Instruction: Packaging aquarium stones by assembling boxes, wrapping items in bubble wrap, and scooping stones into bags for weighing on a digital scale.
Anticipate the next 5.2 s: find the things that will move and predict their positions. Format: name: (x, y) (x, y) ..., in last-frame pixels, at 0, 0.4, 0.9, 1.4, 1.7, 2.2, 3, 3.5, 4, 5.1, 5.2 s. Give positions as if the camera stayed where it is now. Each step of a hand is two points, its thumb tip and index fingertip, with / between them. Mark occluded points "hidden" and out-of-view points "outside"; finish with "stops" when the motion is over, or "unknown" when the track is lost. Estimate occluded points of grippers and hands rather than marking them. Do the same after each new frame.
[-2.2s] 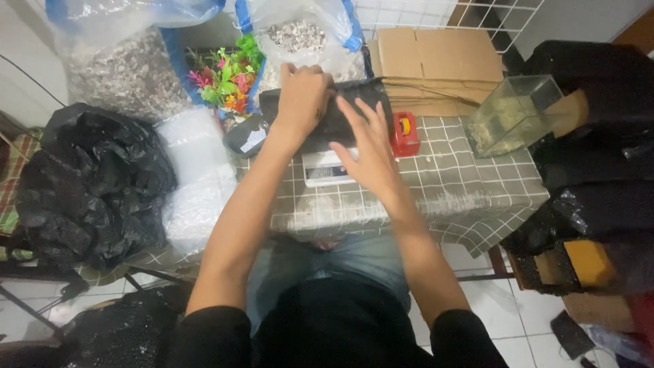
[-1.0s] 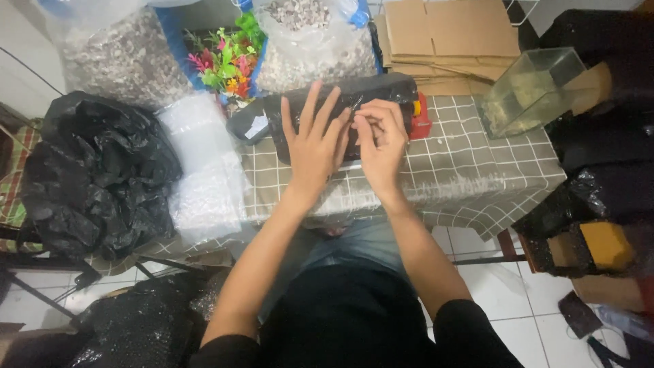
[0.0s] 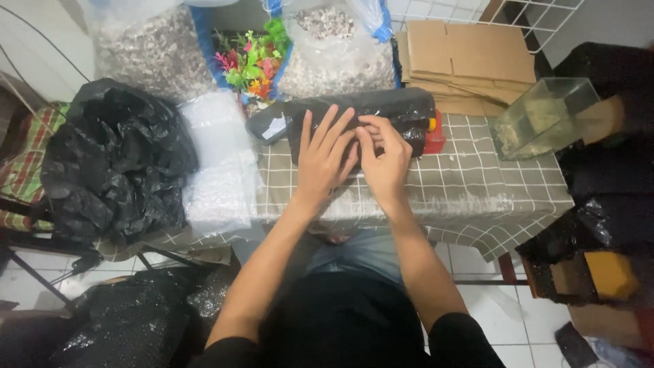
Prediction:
box wrapped in black bubble wrap: (360, 119) (359, 116) (354, 122) (357, 124) (363, 115) (467, 98) outside outside outside hidden hidden
left hand: (357, 142)/(355, 131) (355, 141)/(350, 137) (343, 139)/(348, 125) (347, 144)/(350, 123) (321, 128)/(321, 114) (397, 145)/(387, 102) (642, 213)/(647, 186) (651, 204)/outside (629, 191)/outside (229, 121)/(224, 107) (204, 129)/(198, 114)
right hand: (359, 128)/(359, 120) (358, 128)/(369, 123) (361, 133)/(375, 137) (380, 125)/(409, 98) (386, 118)/(419, 92) (472, 142)/(514, 119) outside outside outside (273, 147)/(267, 120) (255, 154)/(245, 126)

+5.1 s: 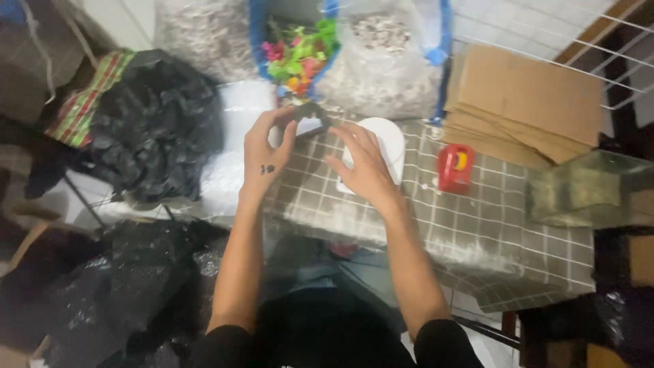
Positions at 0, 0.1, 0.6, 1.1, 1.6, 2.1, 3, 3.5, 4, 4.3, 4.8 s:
small clear plastic bag: hidden hidden (268, 129) (285, 135) (304, 74) (346, 65) (373, 55) (402, 63) (418, 83) (416, 79) (459, 63)
stack of clear plastic bags: (233, 143) (233, 143) (233, 143) (233, 143) (250, 159) (269, 138) (273, 134) stops
left hand: (294, 123)/(293, 108) (269, 123)/(268, 108) (237, 128)/(234, 114) (226, 153)/(233, 148) (262, 158)/(267, 144) (276, 90)/(275, 85) (311, 48)/(331, 27) (379, 58)/(370, 40) (384, 67)/(380, 57) (382, 64)/(377, 53) (390, 64)/(378, 50)
right hand: (327, 157)/(330, 128) (308, 159)/(307, 130) (259, 172)/(261, 154) (291, 140)/(289, 135) (318, 96)/(315, 87) (359, 83)/(354, 78) (396, 76)/(390, 59) (420, 112)/(436, 96) (472, 88)/(487, 77) (470, 98)/(470, 86) (521, 104)/(531, 96)

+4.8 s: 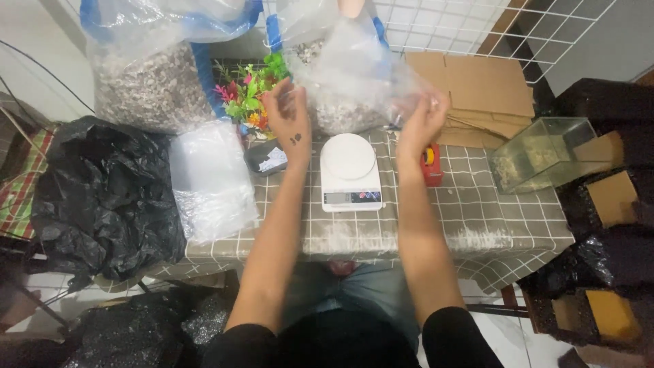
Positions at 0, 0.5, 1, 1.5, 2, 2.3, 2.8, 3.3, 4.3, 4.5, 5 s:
small clear plastic bag: (363, 74) (348, 73) (342, 69) (343, 69) (340, 89) (340, 94) (335, 86) (337, 77) (343, 91) (345, 94) (346, 97)
left hand: (302, 88)/(288, 79) (356, 122)/(352, 108) (346, 105)/(348, 100) (350, 104)/(334, 87) (309, 95)/(310, 86) (302, 95)/(302, 90) (286, 97)/(287, 93) (352, 118)/(350, 112) (338, 107)/(333, 109) (333, 100)/(327, 104) (339, 107)/(338, 105)
right hand: (423, 96)/(428, 88) (352, 108)/(352, 98) (355, 105)/(355, 95) (353, 106)/(350, 103) (395, 82)/(408, 72) (378, 97)/(396, 78) (395, 87)/(414, 89) (357, 113)/(360, 102) (369, 98)/(370, 94) (356, 106)/(366, 97) (363, 97)/(361, 99)

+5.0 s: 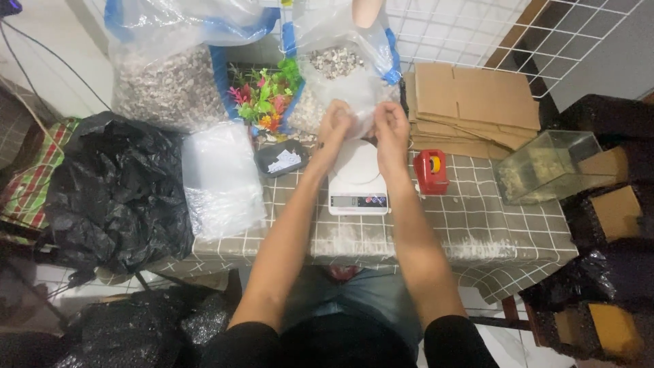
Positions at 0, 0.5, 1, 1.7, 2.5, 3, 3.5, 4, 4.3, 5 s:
small clear plastic bag: (362, 104) (355, 105) (371, 117) (357, 113) (362, 105) (355, 112) (356, 113) (362, 109) (359, 109) (362, 104)
left hand: (355, 114)/(354, 112) (351, 117)/(346, 112) (377, 137)/(366, 118) (350, 115)/(355, 110) (352, 122)/(351, 107) (342, 118)/(344, 104) (340, 116)/(333, 101) (357, 122)/(361, 110) (345, 121)/(354, 109) (354, 127)/(364, 114)
right hand: (379, 106)/(377, 107) (371, 109)/(371, 112) (386, 105)/(381, 110) (366, 117)/(365, 112) (372, 112)/(375, 107) (362, 121)/(367, 101) (366, 118)/(379, 102) (372, 115)/(361, 111) (363, 119)/(358, 123) (357, 126)/(367, 120)

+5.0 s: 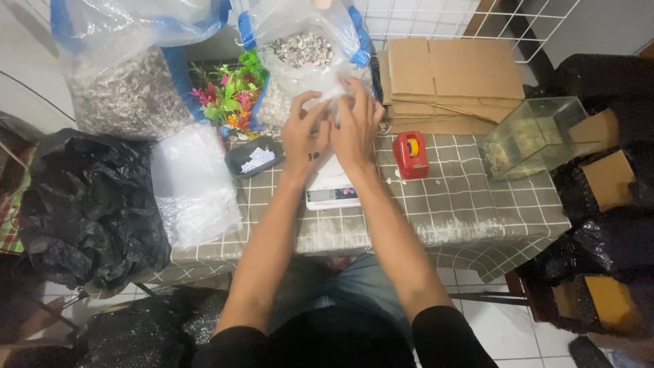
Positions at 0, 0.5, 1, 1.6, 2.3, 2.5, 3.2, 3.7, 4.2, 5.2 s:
small clear plastic bag: (329, 90) (332, 89) (334, 70) (274, 13) (262, 24) (261, 23) (266, 17) (276, 35) (283, 42) (274, 32)
pale pink plastic scoop: (322, 4) (322, 4) (322, 4) (322, 4) outside (333, 22) (324, 51) (331, 40) (320, 27) (325, 45)
left hand: (323, 117)/(331, 101) (323, 106)/(329, 96) (318, 91)/(330, 74) (269, 12)/(266, 7) (261, 21)/(260, 21) (265, 23)/(261, 28) (269, 14)/(265, 17) (264, 37)/(274, 28) (275, 40)/(283, 23) (261, 30)/(264, 16)
right hand: (330, 114)/(338, 107) (331, 102)/(336, 100) (345, 84)/(354, 77) (322, 7)/outside outside outside (326, 24)/(327, 32) (348, 16)/(346, 22) outside/(331, 4) (323, 30)/(323, 29)

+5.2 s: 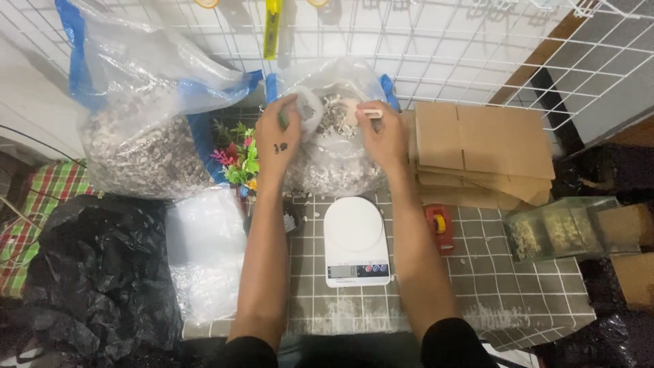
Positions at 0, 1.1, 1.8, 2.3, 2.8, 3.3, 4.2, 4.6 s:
small clear plastic bag: (306, 112) (330, 122) (323, 114) (320, 120) (320, 119) (323, 125) (301, 100) (308, 106)
pale pink plastic scoop: (354, 111) (376, 95) (368, 108) (363, 123) (363, 119) (346, 100) (341, 113) (350, 124)
left hand: (292, 111)/(297, 95) (321, 116)/(332, 100) (314, 105)/(316, 102) (313, 117)/(313, 111) (312, 119)/(317, 105) (326, 118)/(329, 94) (297, 107)/(286, 83) (302, 109)/(308, 93)
right hand: (358, 112)/(357, 110) (411, 83)/(402, 94) (373, 106)/(375, 103) (370, 113)/(368, 123) (387, 110)/(380, 117) (368, 96)/(363, 100) (353, 129)/(346, 113) (365, 112)/(358, 126)

